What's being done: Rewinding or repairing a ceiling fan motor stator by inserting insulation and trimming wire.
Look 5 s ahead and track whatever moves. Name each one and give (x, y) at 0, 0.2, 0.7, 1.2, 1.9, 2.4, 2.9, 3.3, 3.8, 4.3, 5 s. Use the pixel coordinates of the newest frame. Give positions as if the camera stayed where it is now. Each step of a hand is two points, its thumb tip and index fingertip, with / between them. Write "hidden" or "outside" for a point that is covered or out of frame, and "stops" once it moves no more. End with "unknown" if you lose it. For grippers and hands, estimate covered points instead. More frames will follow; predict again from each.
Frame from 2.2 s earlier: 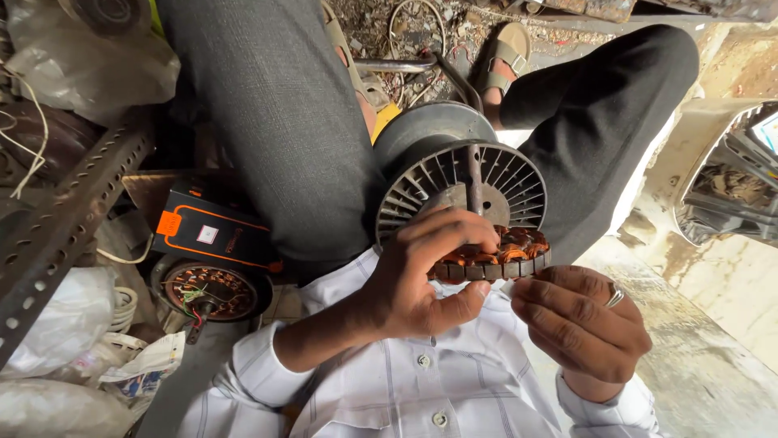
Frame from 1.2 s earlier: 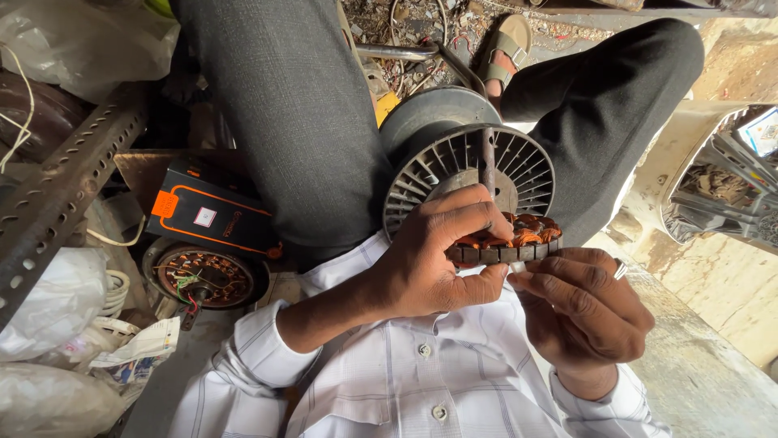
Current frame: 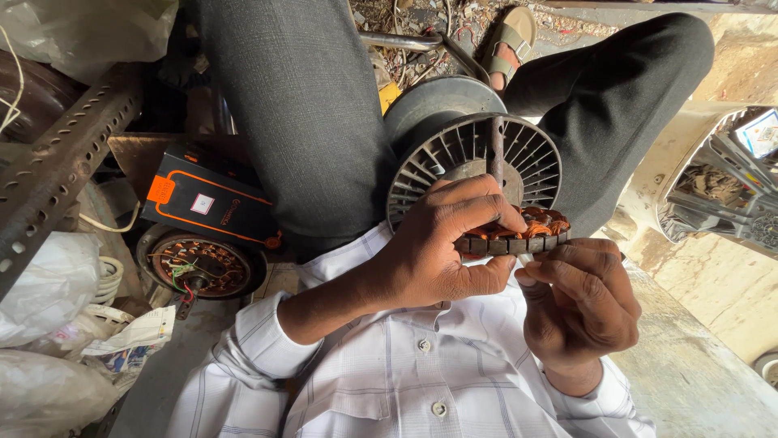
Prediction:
copper-wound fan stator with shaft: (506, 232) (506, 233) (502, 238) (493, 233) (492, 228) (494, 229) (490, 227) (497, 239) stops
small white insulation strip: (525, 259) (526, 259) (521, 271) (511, 272) (513, 266) (512, 266) hidden hidden hidden hidden hidden
small white insulation strip: hidden hidden hidden hidden hidden hidden hidden hidden hidden (496, 355) (553, 338)
left hand: (512, 269)/(516, 232) (513, 271)/(515, 233) (503, 279)/(504, 236) (510, 287)/(494, 237) (510, 275)/(499, 238) (510, 268)/(497, 241) (510, 266)/(503, 244) (438, 224)/(435, 196) (424, 186)/(430, 170) (506, 357)/(503, 353) (557, 333)/(537, 317)
right hand: (527, 273)/(539, 258) (524, 271)/(537, 260) (511, 280)/(544, 263) (525, 282)/(562, 271) (523, 269)/(563, 275) (525, 271)/(564, 280) (523, 265)/(558, 282) (608, 285)/(607, 258) (615, 266)/(618, 259) (503, 374)/(514, 342) (547, 332)/(577, 340)

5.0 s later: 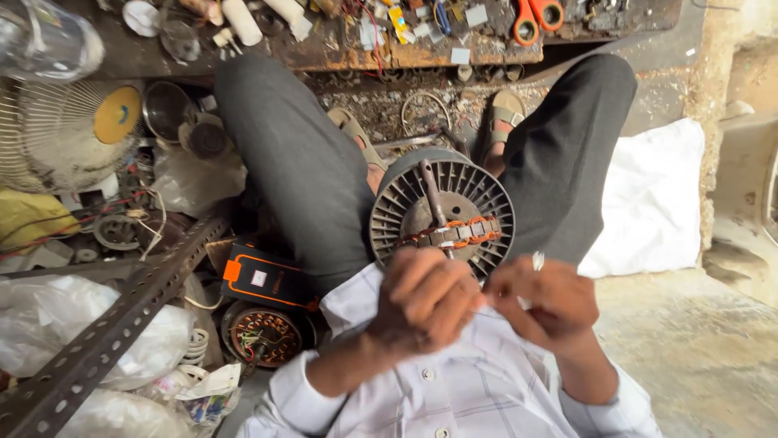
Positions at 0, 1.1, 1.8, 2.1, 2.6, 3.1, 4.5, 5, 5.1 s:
copper-wound fan stator with shaft: (450, 236) (433, 244) (438, 245) (442, 244) (438, 239) (434, 243) stops
small white insulation strip: (485, 298) (447, 256) (441, 251) (444, 250) (440, 248) (436, 252) (436, 251) hidden hidden
left hand: (480, 290)/(464, 282) (419, 254)/(422, 230) (430, 258)/(424, 236) (431, 252)/(426, 230) (423, 255)/(422, 231) (433, 260)/(427, 236) (424, 243)/(426, 232) (431, 242)/(428, 232) (433, 244)/(430, 234)
right hand: (485, 297)/(508, 295) (450, 255)/(454, 250) (450, 254)/(446, 244) (451, 252)/(449, 242) (447, 250)/(438, 240) (443, 259)/(456, 224) (443, 250)/(485, 259) (445, 248)/(485, 265) (445, 250)/(486, 270)

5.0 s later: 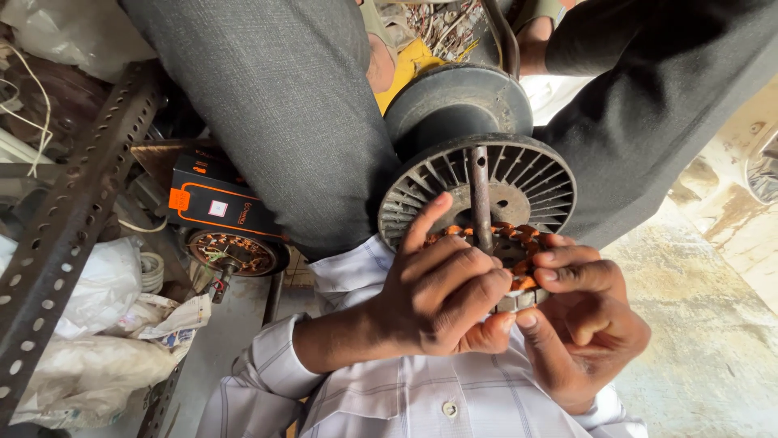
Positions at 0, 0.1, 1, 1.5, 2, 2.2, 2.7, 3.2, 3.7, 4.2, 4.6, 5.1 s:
copper-wound fan stator with shaft: (489, 265) (490, 272) (499, 306) (510, 310) (514, 327) (518, 334) (517, 296) (524, 319) (514, 335) (507, 320) (521, 345) (500, 352)
left hand: (514, 315)/(501, 278) (517, 319)/(504, 284) (516, 332)/(503, 307) (539, 364)/(523, 317) (548, 391)/(525, 328) (529, 384)/(522, 314) (532, 323)/(520, 291) (507, 336)/(502, 339) (516, 342)/(509, 348) (506, 333)/(511, 340) (510, 374)/(508, 349) (417, 269)/(420, 254)
right hand: (521, 310)/(565, 343) (522, 315)/(566, 350) (521, 326)/(554, 294) (538, 324)/(581, 286) (539, 332)/(575, 300) (527, 329)/(548, 309) (535, 310)/(576, 263) (594, 334)/(595, 275) (630, 23)/outside outside outside outside

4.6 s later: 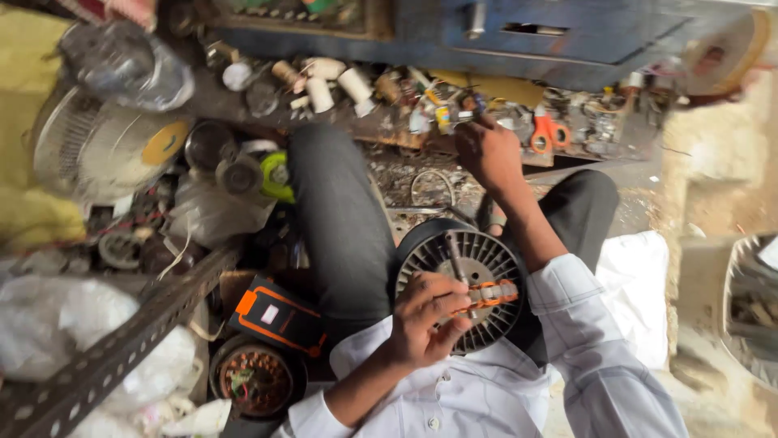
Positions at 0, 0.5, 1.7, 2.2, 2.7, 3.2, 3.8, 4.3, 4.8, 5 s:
orange-handled scissors: (546, 127) (546, 127) (546, 127) (546, 127) (537, 152) (472, 186) (464, 186) stops
small white insulation strip: hidden hidden (466, 159) (470, 160) (468, 151) (460, 149) (452, 146) stops
left hand: (471, 319)/(466, 302) (403, 251)/(403, 241) (471, 149)/(464, 158) (470, 156)/(460, 162) (462, 146)/(464, 149) (453, 148)/(452, 147) (451, 149)/(447, 151) (451, 147)/(447, 147) (454, 147)/(446, 152) (453, 148)/(445, 155)
right hand: (473, 143)/(474, 139) (454, 128)/(448, 128) (468, 164)/(495, 159) (498, 159)/(511, 147) (536, 170)/(543, 151) (469, 211)/(468, 178) (461, 214)/(448, 185) (460, 212)/(448, 182) (463, 215)/(451, 188) (466, 216)/(454, 191)

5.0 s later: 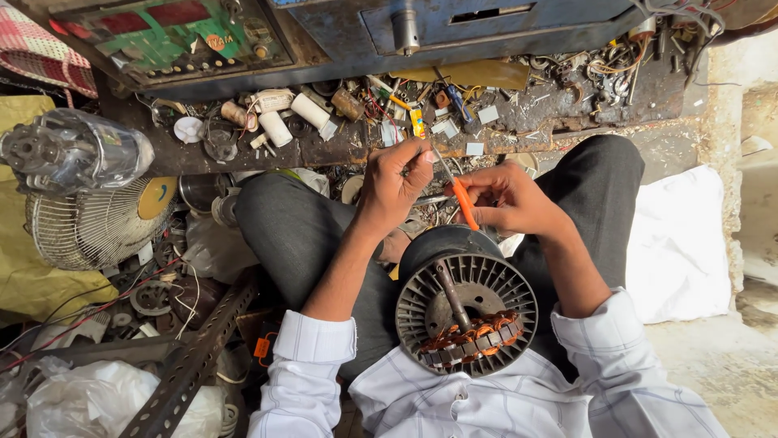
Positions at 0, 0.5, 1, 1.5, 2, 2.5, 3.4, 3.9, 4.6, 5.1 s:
copper-wound fan stator with shaft: (470, 341) (470, 341) (470, 341) (470, 341) (470, 341) (470, 341) (470, 341) (470, 341) (466, 324) (470, 326)
orange-handled scissors: (458, 192) (464, 194) (456, 198) (458, 196) (532, 128) (531, 110) (537, 98) stops
small white insulation strip: (434, 155) (439, 156) (436, 157) (432, 157) (424, 148) (442, 165) hidden hidden (487, 334) (499, 369)
left hand: (432, 153)/(427, 158) (434, 156)/(432, 158) (434, 153)/(428, 154) (430, 154)/(428, 161) (422, 148)/(429, 154) (434, 166)/(440, 159) (457, 148)/(457, 152) (435, 107)/(433, 111) (486, 339)/(463, 312) (487, 361)/(489, 355)
right hand: (466, 219)/(448, 191) (471, 218)/(452, 194) (460, 223)/(442, 196) (465, 224)/(449, 202) (525, 157)/(534, 131) (532, 119)/(543, 101) (496, 189)/(498, 182) (507, 182)/(508, 177) (503, 329)/(504, 334) (494, 360)/(502, 363)

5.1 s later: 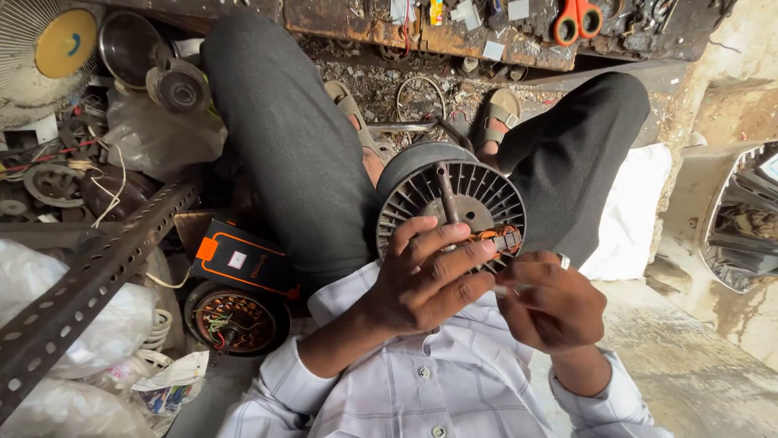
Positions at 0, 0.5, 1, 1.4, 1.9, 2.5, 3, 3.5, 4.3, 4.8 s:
copper-wound fan stator with shaft: (469, 247) (470, 250) (470, 250) (468, 247) (468, 249) (467, 246) (467, 244) (468, 244) (454, 245) (446, 245)
small white insulation strip: (501, 290) (494, 313) (511, 267) (487, 261) (489, 264) (488, 263) (481, 256) (479, 260) (464, 263) (462, 260)
left hand: (486, 282)/(490, 275) (485, 304)/(484, 298) (478, 275)/(472, 267) (471, 267)/(475, 265) (455, 263)/(473, 264) (467, 270)/(476, 264) (467, 269)/(476, 262) (475, 275)/(479, 262) (461, 277)/(426, 214) (466, 274)/(416, 239)
right hand: (495, 280)/(506, 282) (488, 319)/(571, 329) (527, 268)/(537, 266) (491, 265)/(498, 265) (494, 265)/(505, 264) (497, 261)/(504, 263) (488, 258)/(492, 257) (481, 260)/(490, 256) (473, 278)/(490, 257) (476, 271)/(509, 262)

